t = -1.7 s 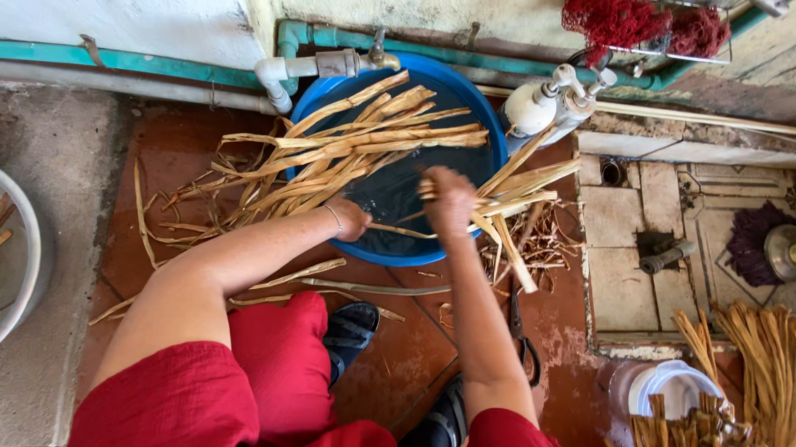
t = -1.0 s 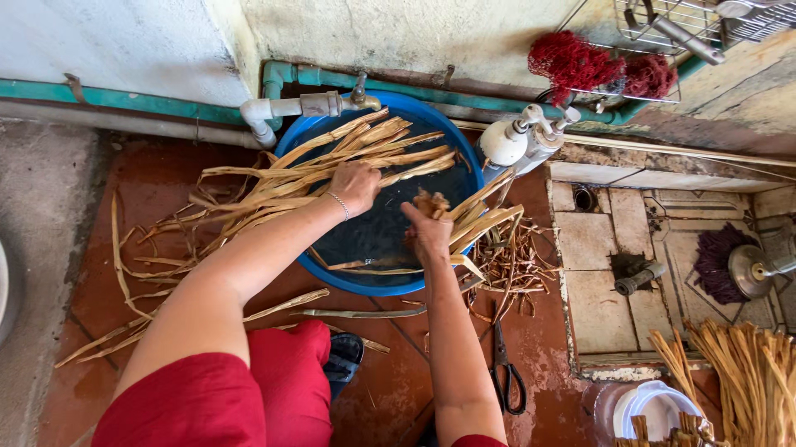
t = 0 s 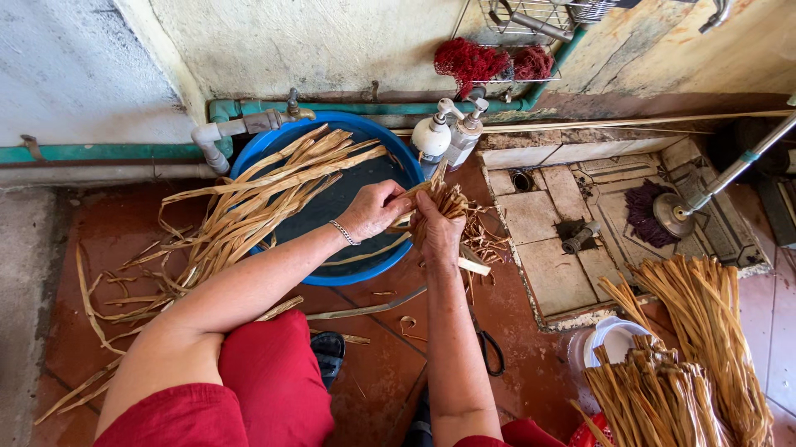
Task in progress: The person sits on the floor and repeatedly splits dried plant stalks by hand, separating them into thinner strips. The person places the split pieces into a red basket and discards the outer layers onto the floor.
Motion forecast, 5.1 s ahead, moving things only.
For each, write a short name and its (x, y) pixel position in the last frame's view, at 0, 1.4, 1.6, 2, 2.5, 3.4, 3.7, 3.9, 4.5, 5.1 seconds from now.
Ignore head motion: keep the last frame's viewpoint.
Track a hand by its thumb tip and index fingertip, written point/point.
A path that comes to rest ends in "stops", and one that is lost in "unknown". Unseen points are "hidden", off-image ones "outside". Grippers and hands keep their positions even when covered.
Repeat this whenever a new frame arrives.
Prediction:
bundle of dried stalks: (444, 209) (436, 212) (426, 218) (411, 227) (425, 219) (431, 225) (429, 228) (434, 220) (431, 222) (422, 217)
long dried stalk: (367, 214) (313, 189) (293, 164) (268, 148) (369, 184) (357, 220) (375, 231) (376, 227) (382, 231) (383, 210)
left hand: (410, 201)/(404, 199) (377, 201)/(380, 191) (375, 186)/(387, 180) (358, 168)/(361, 167) (377, 194)/(371, 186) (373, 212)/(368, 218) (380, 234)/(401, 218) (383, 232)/(403, 214) (393, 235)/(406, 218) (394, 217)/(392, 213)
right hand: (422, 194)/(425, 192) (430, 200)/(436, 174) (401, 213)/(404, 193) (393, 225)/(389, 216) (403, 213)/(409, 191) (408, 225)/(405, 220) (402, 232)/(402, 232) (408, 221)/(409, 216) (405, 224)/(410, 214) (395, 221)/(399, 212)

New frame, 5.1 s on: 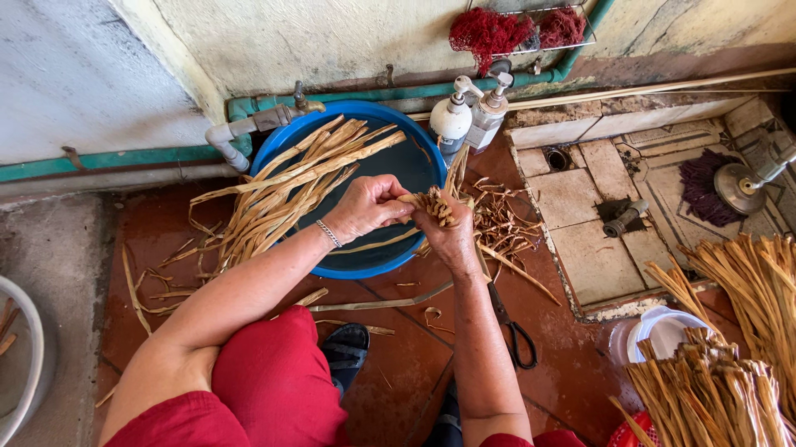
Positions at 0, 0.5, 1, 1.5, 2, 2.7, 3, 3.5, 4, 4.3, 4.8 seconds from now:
bundle of dried stalks: (442, 206) (493, 205) (455, 208) (456, 207) (449, 210) (444, 210) (437, 213) (499, 205) (451, 208) (453, 212) (459, 212)
long dried stalk: (400, 201) (380, 190) (394, 177) (368, 183) (352, 234) (360, 252) (360, 261) (359, 187) (339, 161) (338, 154) (382, 185)
left hand: (412, 208)/(410, 204) (379, 200)/(381, 185) (381, 172)/(383, 170) (394, 192)/(385, 180) (402, 214)/(398, 217) (422, 222)/(427, 205) (414, 208)/(410, 206) (377, 199)/(378, 189) (384, 184)/(398, 170) (374, 170)/(383, 163) (390, 195)/(388, 186)
right hand: (413, 212)/(417, 202) (471, 186)/(472, 178) (430, 209)/(427, 201) (428, 205)/(425, 195) (429, 206)/(431, 196) (431, 207)/(431, 197) (422, 212)/(423, 201) (482, 195)/(481, 187) (426, 209)/(424, 195) (429, 213)/(426, 203) (431, 210)/(427, 195)

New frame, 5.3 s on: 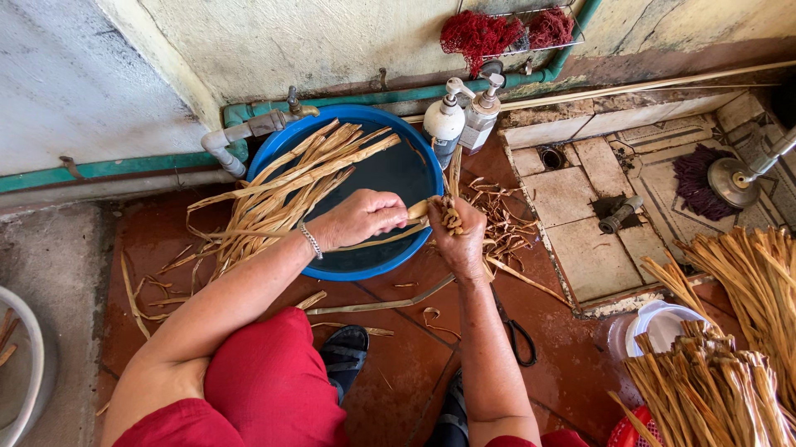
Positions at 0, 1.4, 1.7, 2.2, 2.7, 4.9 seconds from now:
bundle of dried stalks: (450, 216) (510, 219) (481, 217) (454, 221) (464, 208) hidden
long dried stalk: (404, 215) (338, 195) (297, 236) (293, 257) (238, 242) hidden
left hand: (403, 214)/(400, 221) (328, 205)/(330, 202) (355, 217)/(346, 206) (379, 213)/(381, 214) (443, 205)/(436, 228) (336, 231)/(336, 231)
right hand: (430, 205)/(434, 203) (507, 189)/(504, 194) (467, 198)/(463, 201) (432, 214)/(429, 218) (453, 195)/(446, 194) unknown

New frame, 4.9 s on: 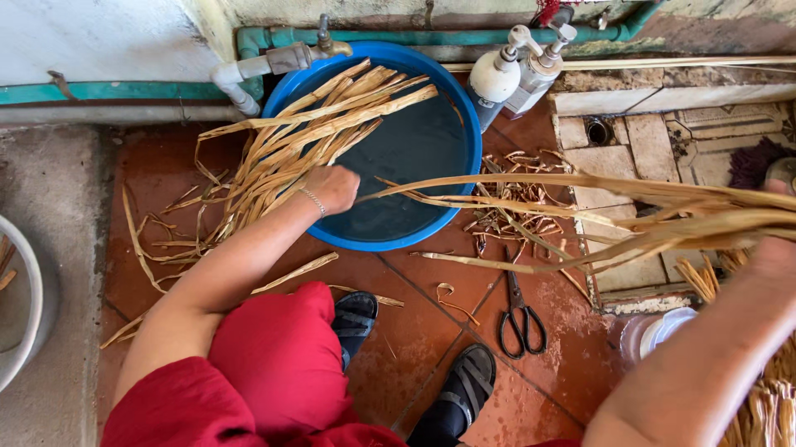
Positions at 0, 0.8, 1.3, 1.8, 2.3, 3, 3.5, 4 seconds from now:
bundle of dried stalks: hidden (490, 175) (497, 177) (517, 173) (589, 207) (675, 254) (675, 222) (629, 230)
left hand: (351, 187)/(351, 186) (428, 166)/(436, 162) (444, 155)/(444, 145) (485, 167)/(474, 189) (464, 213)/(448, 230) (403, 207)/(393, 220) (411, 206)/(406, 207) (394, 96)/(413, 93)

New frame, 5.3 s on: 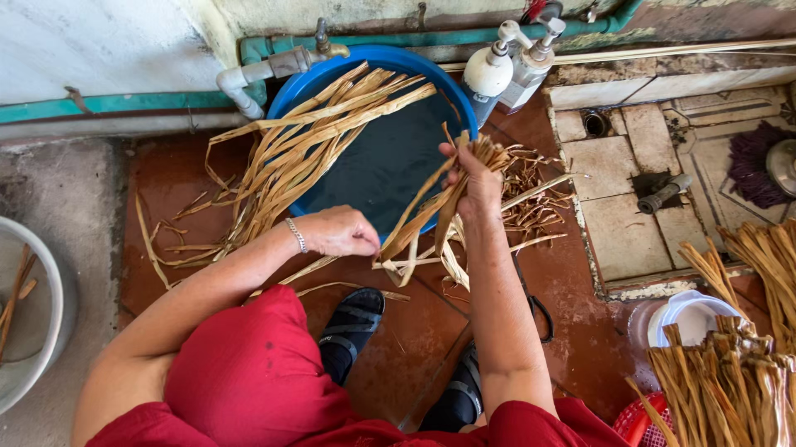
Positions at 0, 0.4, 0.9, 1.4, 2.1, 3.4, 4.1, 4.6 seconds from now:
bundle of dried stalks: (463, 176) (490, 173) (485, 176) (462, 181) (550, 190) hidden (499, 182) (474, 165)
thin dried stalk: (305, 269) (305, 269) (305, 269) (305, 269) (305, 269) (292, 273) (292, 248) (373, 205)
left hand: (375, 251)/(376, 250) (349, 247)/(350, 247) (336, 216)/(344, 199) (439, 169)/(438, 178) (408, 206)/(397, 221) (324, 252)/(320, 251) (328, 215)/(326, 215) (444, 148)/(440, 156)
right hand: (464, 145)/(462, 144) (502, 139)/(496, 137) (490, 137)/(491, 139) (452, 152)/(449, 149) (614, 154)/(608, 159) unknown

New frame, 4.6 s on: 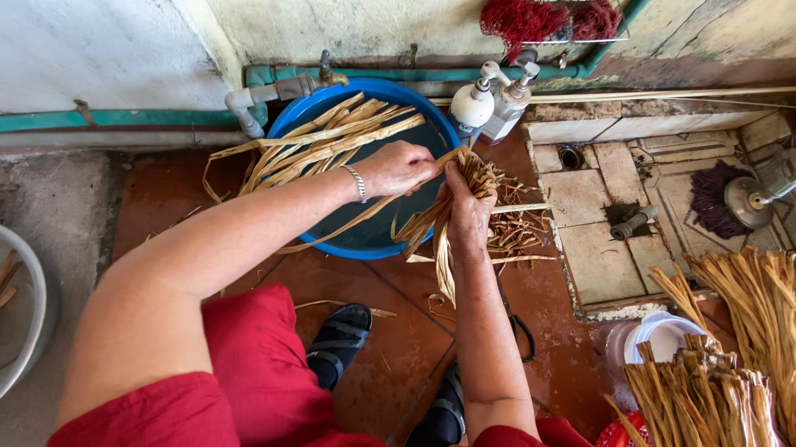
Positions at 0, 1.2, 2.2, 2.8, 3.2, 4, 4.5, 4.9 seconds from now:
bundle of dried stalks: (460, 186) (519, 208) (639, 254) (484, 187) (459, 222) (466, 206) (473, 200) (475, 184)
thin dried stalk: (367, 214) (451, 211) (517, 233) (402, 184) hidden hidden hidden hidden
wide dried stalk: hidden hidden hidden hidden (322, 161) (340, 169) (367, 170) (418, 169)
left hand: (432, 170)/(428, 179) (442, 213)/(429, 231) (374, 230)/(359, 242) (338, 232)/(346, 218) (349, 212)/(346, 215) (355, 169)/(361, 155) (393, 161)/(395, 156) (413, 179)/(417, 170)
right hand: (448, 165)/(447, 167) (563, 173)/(564, 178) (725, 237)/(701, 248) (471, 158)/(476, 149) (399, 211)/(399, 210) (444, 179)/(456, 180) (456, 183)/(456, 185) (456, 173)/(466, 154)

